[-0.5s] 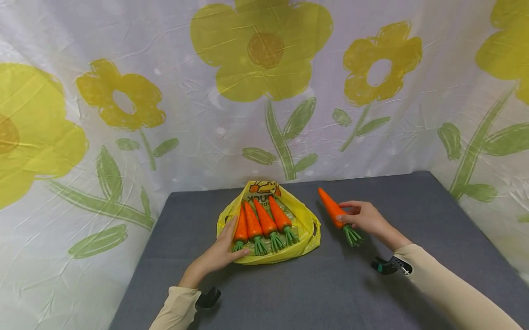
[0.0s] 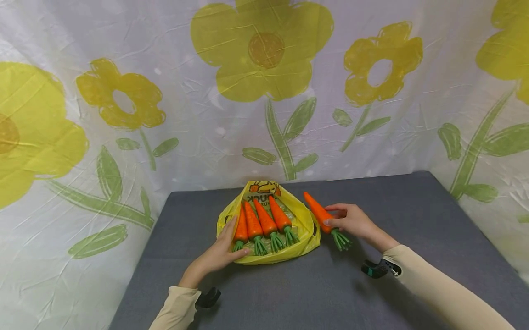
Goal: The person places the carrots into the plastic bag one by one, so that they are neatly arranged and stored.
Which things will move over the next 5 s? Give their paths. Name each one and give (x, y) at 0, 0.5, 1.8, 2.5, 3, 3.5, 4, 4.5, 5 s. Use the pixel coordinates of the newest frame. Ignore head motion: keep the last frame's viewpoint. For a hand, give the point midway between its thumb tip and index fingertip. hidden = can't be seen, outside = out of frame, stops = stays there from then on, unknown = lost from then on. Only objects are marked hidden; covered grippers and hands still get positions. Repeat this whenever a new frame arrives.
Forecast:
orange toy carrot with green top: (321, 214) (309, 215) (286, 208) stops
right hand: (319, 215) (309, 217) (286, 210) (282, 207) (284, 209) (285, 211) (284, 210) (284, 211) (289, 214)

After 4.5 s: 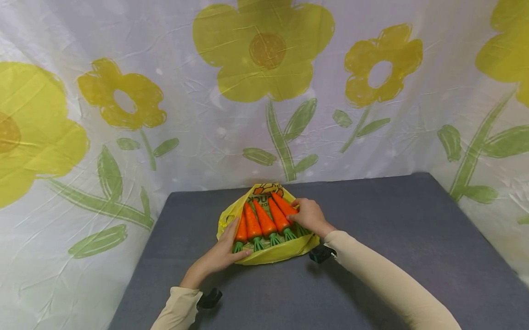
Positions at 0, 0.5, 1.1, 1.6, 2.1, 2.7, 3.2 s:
right hand: (284, 211) (289, 215) (291, 216) (295, 219) (295, 220) (291, 215) (290, 216)

